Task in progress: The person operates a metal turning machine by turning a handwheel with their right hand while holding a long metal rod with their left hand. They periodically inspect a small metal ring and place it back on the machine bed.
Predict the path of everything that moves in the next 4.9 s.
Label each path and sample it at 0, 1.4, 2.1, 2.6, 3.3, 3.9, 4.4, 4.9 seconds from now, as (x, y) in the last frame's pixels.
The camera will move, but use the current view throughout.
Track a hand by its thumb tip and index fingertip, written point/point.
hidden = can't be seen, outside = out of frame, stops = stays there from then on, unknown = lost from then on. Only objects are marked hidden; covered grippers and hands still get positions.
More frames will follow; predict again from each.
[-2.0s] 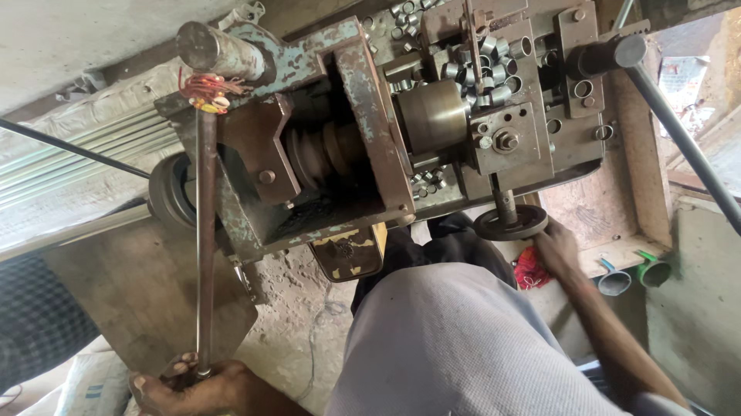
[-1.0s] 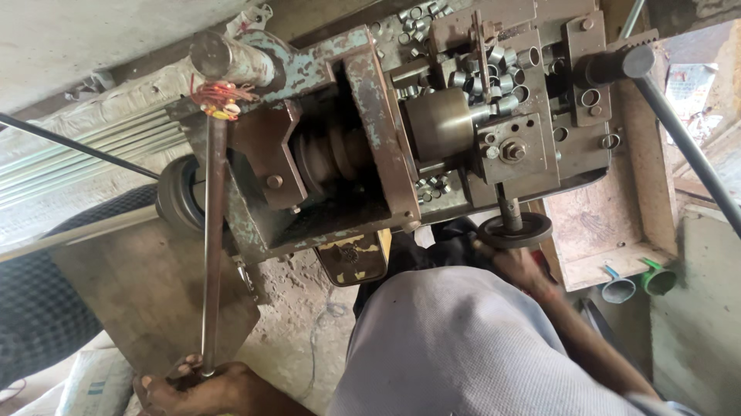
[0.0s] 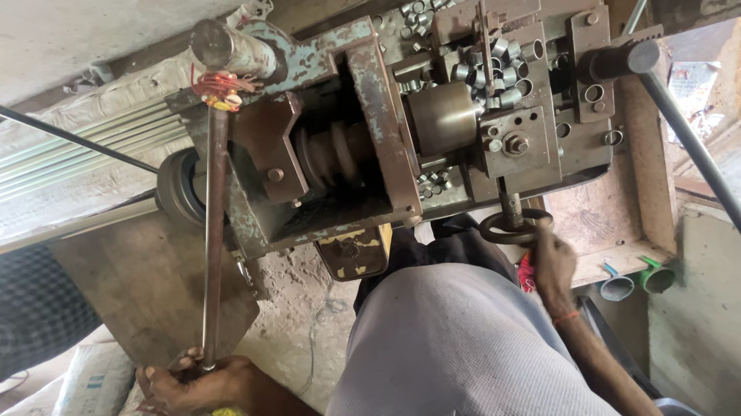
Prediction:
left hand: (154, 374)/(148, 363) (170, 347)/(142, 370) (181, 362)/(151, 374) (149, 373)/(147, 364) (194, 352)/(156, 378) (141, 379)/(133, 372) (177, 362)/(153, 368) (154, 377)/(144, 364)
right hand: (540, 226)/(522, 250) (496, 244)/(492, 240) (572, 212)/(542, 247) (487, 236)/(486, 232) (498, 239)/(494, 235) (509, 234)/(503, 253) (569, 218)/(538, 250) (532, 228)/(515, 250)

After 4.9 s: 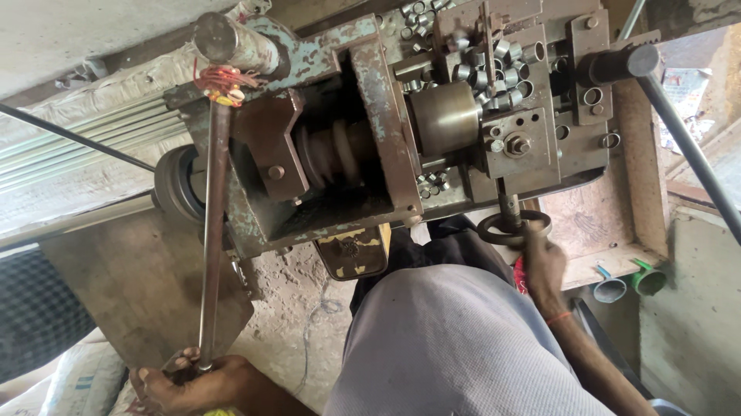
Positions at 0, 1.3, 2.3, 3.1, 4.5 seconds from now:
left hand: (148, 378)/(138, 365) (168, 357)/(140, 370) (147, 379)/(138, 374) (190, 351)/(158, 370) (144, 375)/(132, 372)
right hand: (529, 227)/(512, 249) (494, 234)/(495, 230) (558, 215)/(532, 245) (506, 226)/(501, 225) (571, 208)/(543, 241)

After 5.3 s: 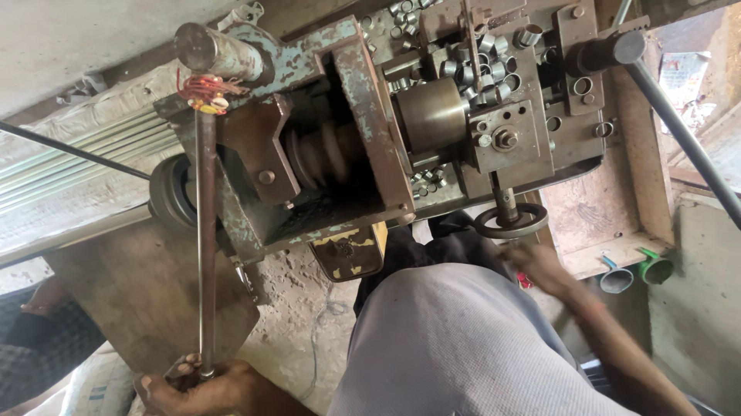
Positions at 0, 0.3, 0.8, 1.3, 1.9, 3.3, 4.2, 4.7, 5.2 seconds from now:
left hand: (183, 359)/(156, 372) (197, 359)/(159, 381) (150, 378)/(143, 373) (152, 379)/(138, 375) (151, 378)/(140, 372) (149, 382)/(151, 371) (154, 382)/(154, 370) (146, 376)/(154, 365) (146, 380)/(163, 362)
right hand: (508, 247)/(501, 246) (506, 223)/(496, 217) (503, 232)/(497, 230) (562, 208)/(535, 240) (494, 234)/(496, 241) (508, 230)/(501, 250) (555, 214)/(536, 247) (527, 231)/(518, 238) (489, 234)/(497, 226)

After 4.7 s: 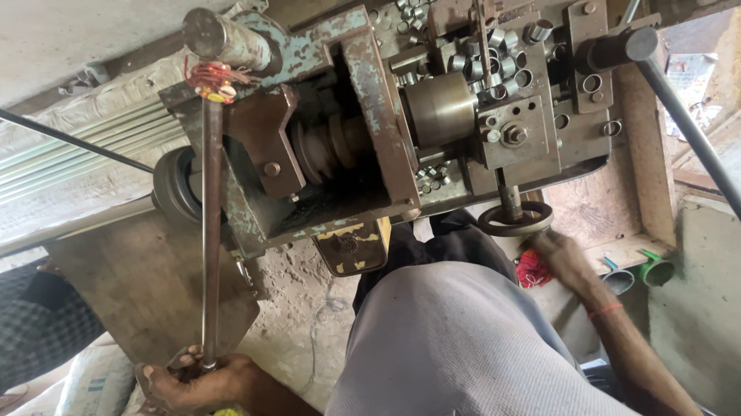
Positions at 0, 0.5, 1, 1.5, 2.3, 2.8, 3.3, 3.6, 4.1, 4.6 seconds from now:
left hand: (145, 372)/(152, 361) (145, 376)/(161, 358) (156, 379)/(152, 362) (179, 354)/(155, 369) (152, 373)/(155, 362) (206, 348)/(166, 374) (153, 373)/(157, 359) (153, 373)/(157, 356) (172, 368)/(164, 364) (172, 372)/(156, 369)
right hand: (528, 231)/(519, 238) (490, 234)/(498, 226) (507, 228)/(501, 243) (575, 207)/(543, 240) (539, 225)/(533, 228) (506, 227)/(499, 219) (500, 239)/(496, 242) (566, 215)/(537, 230) (583, 204)/(552, 241) (528, 222)/(520, 215)

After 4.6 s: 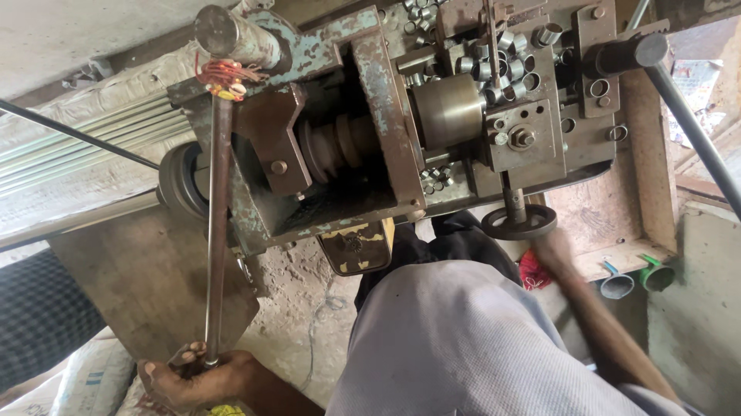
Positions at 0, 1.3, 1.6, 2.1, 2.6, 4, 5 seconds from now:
left hand: (172, 369)/(156, 367) (153, 383)/(159, 365) (179, 354)/(154, 369) (155, 368)/(153, 358) (171, 359)/(147, 361) (154, 372)/(151, 359) (148, 368)/(161, 356)
right hand: (529, 223)/(521, 216) (560, 217)/(533, 224) (579, 210)/(547, 245) (504, 233)/(501, 234) (494, 245)/(498, 251) (575, 211)/(544, 243) (512, 245)/(502, 243)

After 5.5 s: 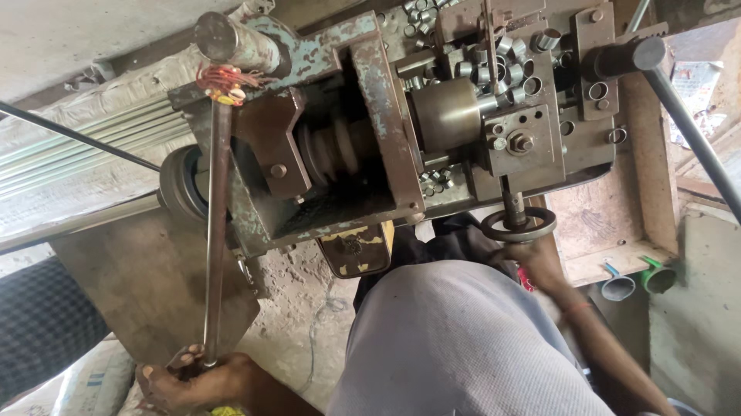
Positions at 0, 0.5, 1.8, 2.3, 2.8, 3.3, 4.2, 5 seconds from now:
left hand: (153, 374)/(155, 361) (148, 372)/(156, 354) (145, 375)/(154, 361) (145, 368)/(168, 358) (144, 364)/(160, 355) (148, 366)/(162, 355) (152, 366)/(166, 348) (145, 369)/(157, 352)
right hand: (508, 238)/(501, 234) (547, 220)/(522, 228) (506, 251)/(505, 254) (511, 241)/(506, 235) (553, 220)/(527, 230) (579, 208)/(551, 243) (495, 246)/(498, 245) (497, 239)/(497, 241)

